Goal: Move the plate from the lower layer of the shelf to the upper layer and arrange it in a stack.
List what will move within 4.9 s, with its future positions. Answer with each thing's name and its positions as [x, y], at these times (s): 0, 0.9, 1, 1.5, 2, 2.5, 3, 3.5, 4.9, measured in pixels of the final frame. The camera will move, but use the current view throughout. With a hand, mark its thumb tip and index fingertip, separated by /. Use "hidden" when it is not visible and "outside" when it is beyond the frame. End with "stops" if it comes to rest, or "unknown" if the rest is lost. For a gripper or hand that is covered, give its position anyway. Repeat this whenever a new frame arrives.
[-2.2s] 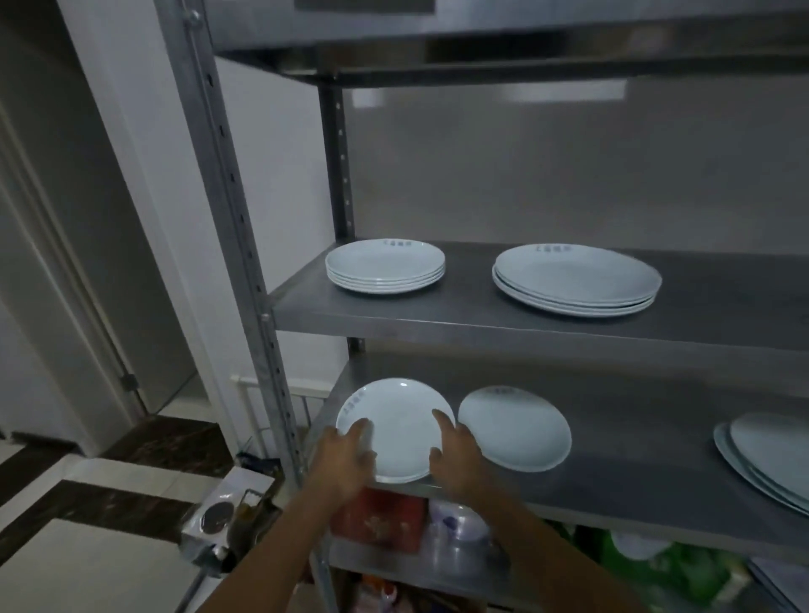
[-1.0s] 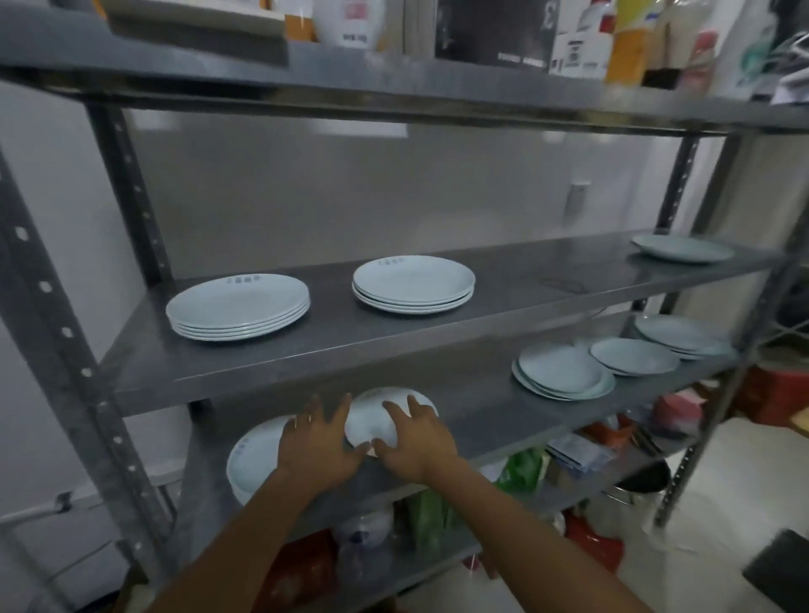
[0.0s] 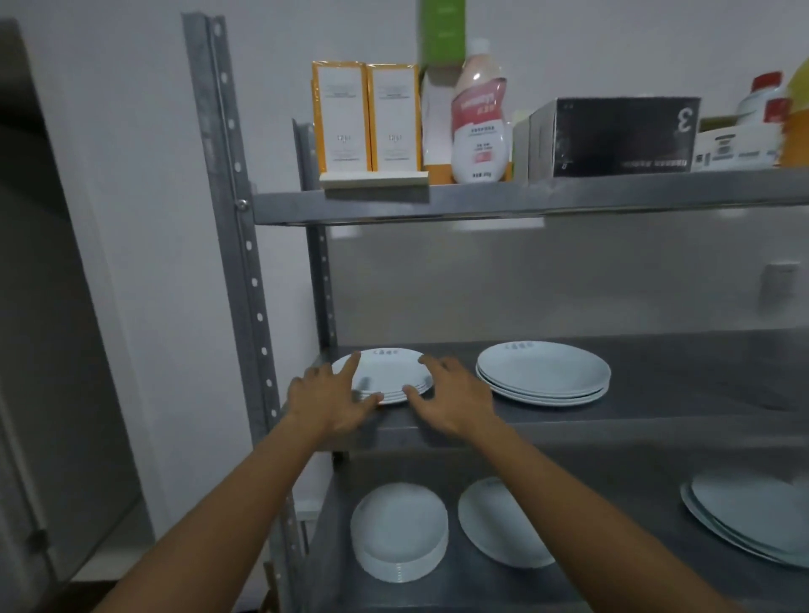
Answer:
stack of four small white plates: [384, 373] [395, 386] [401, 401] [546, 534] [679, 603] [618, 524] [636, 524] stops
short stack of pale plates: [756, 514] [756, 514] [756, 514] [756, 514] [756, 514] [756, 514] [756, 514] [756, 514] [792, 513]
left hand: [381, 391]/[356, 349] [380, 397]/[368, 378] [390, 416]/[375, 393] [556, 587]/[519, 528] outside/[658, 583] [643, 534]/[609, 510] [694, 533]/[627, 504] outside/[734, 511] outside/[770, 494]
right hand: [407, 384]/[422, 357] [410, 400]/[423, 374] [419, 416]/[434, 388] [592, 599]/[607, 538] outside/[745, 596] [660, 533]/[658, 504] [682, 539]/[673, 505] outside outside

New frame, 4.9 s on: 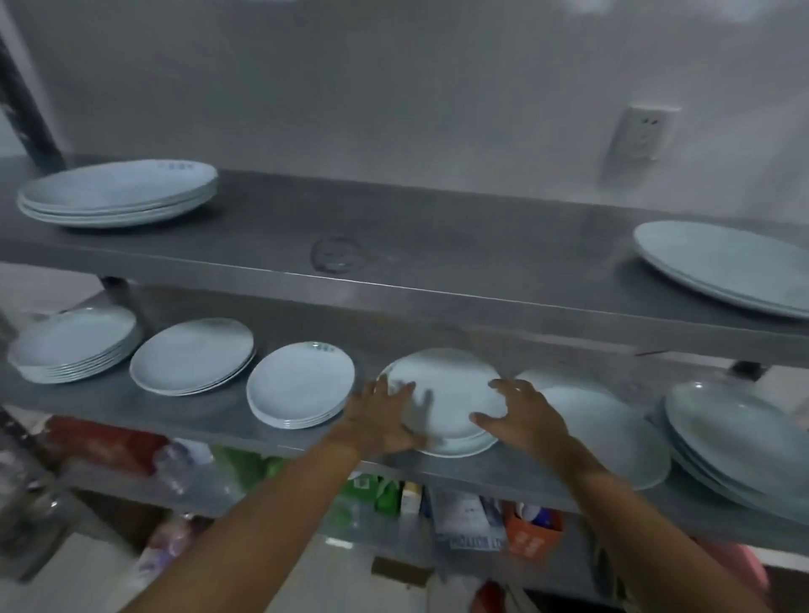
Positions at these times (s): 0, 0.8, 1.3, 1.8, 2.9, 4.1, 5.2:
short stack of pale plates: [442, 399] [439, 402] [435, 406] [428, 397] [465, 421] stops
stack of two large white plates: [731, 265] [731, 265] [731, 265] [731, 265] [731, 265] [719, 271] [476, 461]
left hand: [433, 437]/[410, 377] [435, 401]/[407, 367] [422, 410]/[398, 388] [408, 407]/[393, 370] [807, 590]/[722, 443] [695, 266]/[658, 254] [442, 504]/[410, 451]
right hand: [469, 414]/[488, 383] [456, 401]/[470, 369] [461, 408]/[471, 386] [453, 407]/[466, 387] outside outside [553, 503]/[553, 435]

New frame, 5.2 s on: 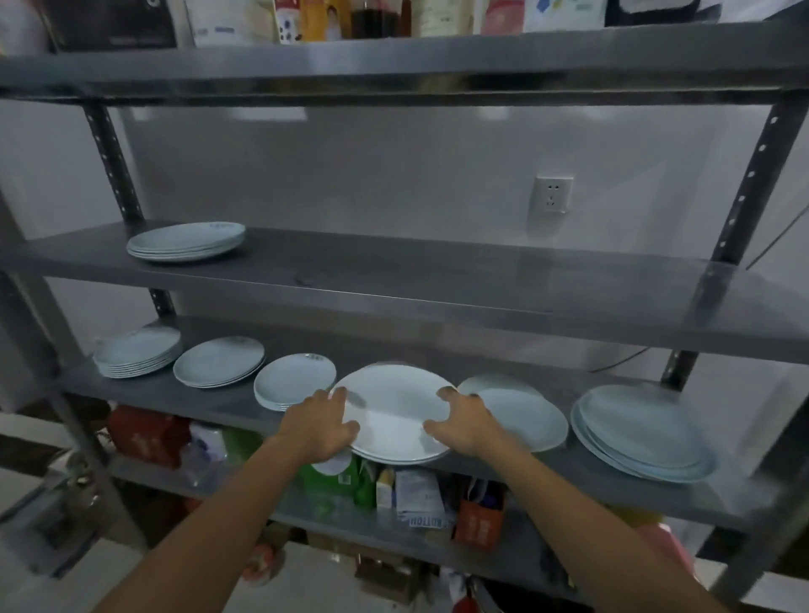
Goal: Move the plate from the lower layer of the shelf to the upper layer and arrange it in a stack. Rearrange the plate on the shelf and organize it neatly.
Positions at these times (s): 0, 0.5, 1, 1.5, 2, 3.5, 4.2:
stack of two large white plates: [394, 411] [395, 394] [392, 389] stops
single pale plate: [521, 417] [521, 417] [521, 417] [521, 417] [512, 417] [503, 411] [489, 403]
left hand: [355, 419]/[343, 393] [367, 390]/[356, 369] [372, 387]/[368, 361] [456, 420]/[443, 376] [500, 420]/[487, 389] [490, 396]/[481, 369] [620, 426]/[600, 397]
right hand: [426, 421]/[441, 388] [407, 387]/[417, 368] [415, 396]/[423, 371] [492, 430]/[503, 398] [539, 428]/[556, 407] [552, 406]/[571, 393] [701, 437]/[717, 423]

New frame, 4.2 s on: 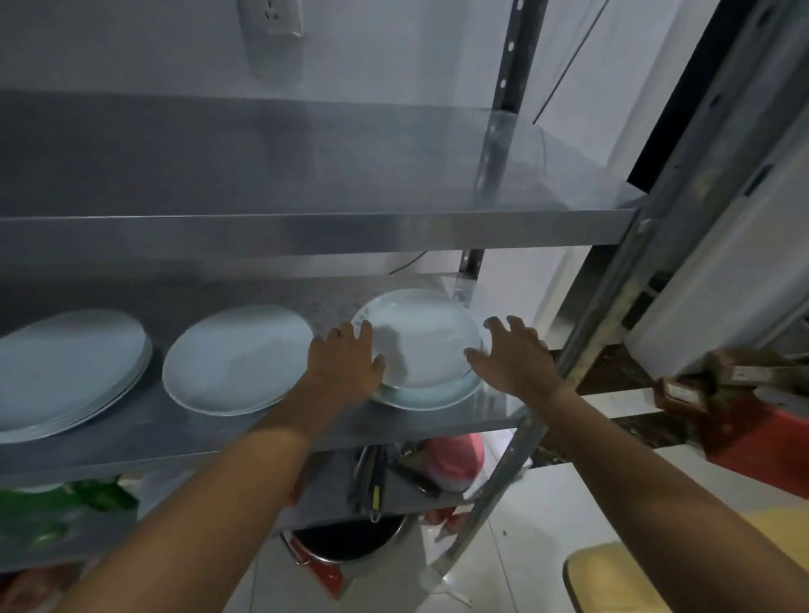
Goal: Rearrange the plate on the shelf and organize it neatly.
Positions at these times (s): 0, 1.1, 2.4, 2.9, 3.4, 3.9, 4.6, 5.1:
stack of pale bluish plates: [418, 345] [413, 354] [389, 341] stops
left hand: [383, 356]/[364, 319] [376, 372]/[358, 346] [371, 362]/[338, 313] [28, 505]/outside unknown
right hand: [468, 349]/[489, 325] [457, 361]/[467, 329] [408, 351]/[423, 307] [114, 450]/[155, 351] unknown

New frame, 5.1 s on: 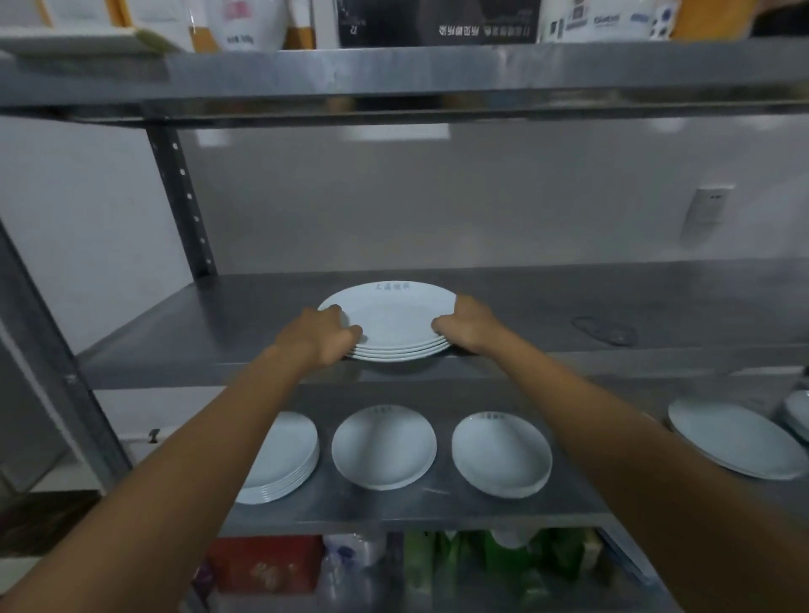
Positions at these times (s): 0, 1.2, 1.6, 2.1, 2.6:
stack of three large white plates: [391, 319] [389, 514] [385, 444] [373, 439] [380, 439]
left hand: [359, 329]/[340, 326] [341, 534]/[327, 492] [365, 465]/[345, 450] [371, 453]/[348, 442] [369, 461]/[350, 451]
right hand: [439, 325]/[436, 318] [444, 542]/[470, 511] [422, 448]/[441, 421] [402, 435]/[427, 417] [410, 445]/[436, 417]

